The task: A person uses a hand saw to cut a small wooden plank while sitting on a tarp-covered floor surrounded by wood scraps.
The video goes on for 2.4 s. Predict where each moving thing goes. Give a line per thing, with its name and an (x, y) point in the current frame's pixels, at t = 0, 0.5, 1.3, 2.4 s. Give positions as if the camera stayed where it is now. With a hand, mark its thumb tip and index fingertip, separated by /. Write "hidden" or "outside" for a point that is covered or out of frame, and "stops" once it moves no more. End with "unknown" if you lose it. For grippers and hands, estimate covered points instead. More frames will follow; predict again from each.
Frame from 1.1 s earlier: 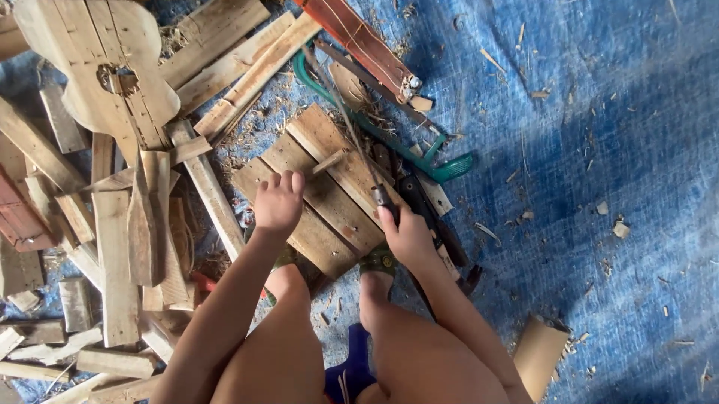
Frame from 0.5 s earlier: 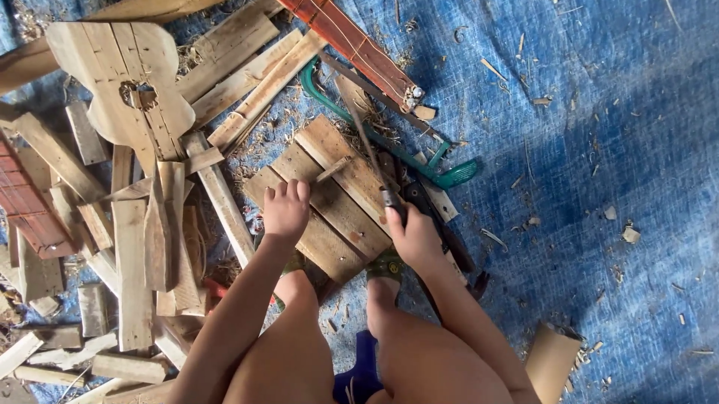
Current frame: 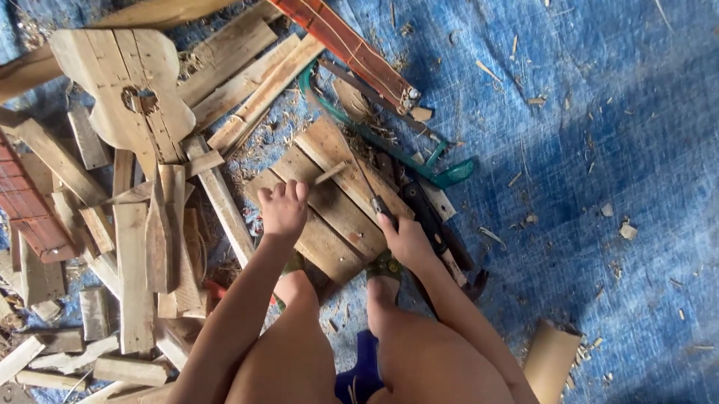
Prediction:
long curved machete: (363, 175) (355, 168) (372, 157) (321, 172)
small wooden plank: (317, 181) (314, 180) (314, 198) (308, 221)
left hand: (299, 198)/(300, 193) (301, 195)/(295, 189) (317, 211)/(302, 201) (320, 233)/(314, 234)
right hand: (385, 216)/(390, 239) (380, 219)/(382, 237) (397, 226)/(387, 237) (384, 226)/(396, 224)

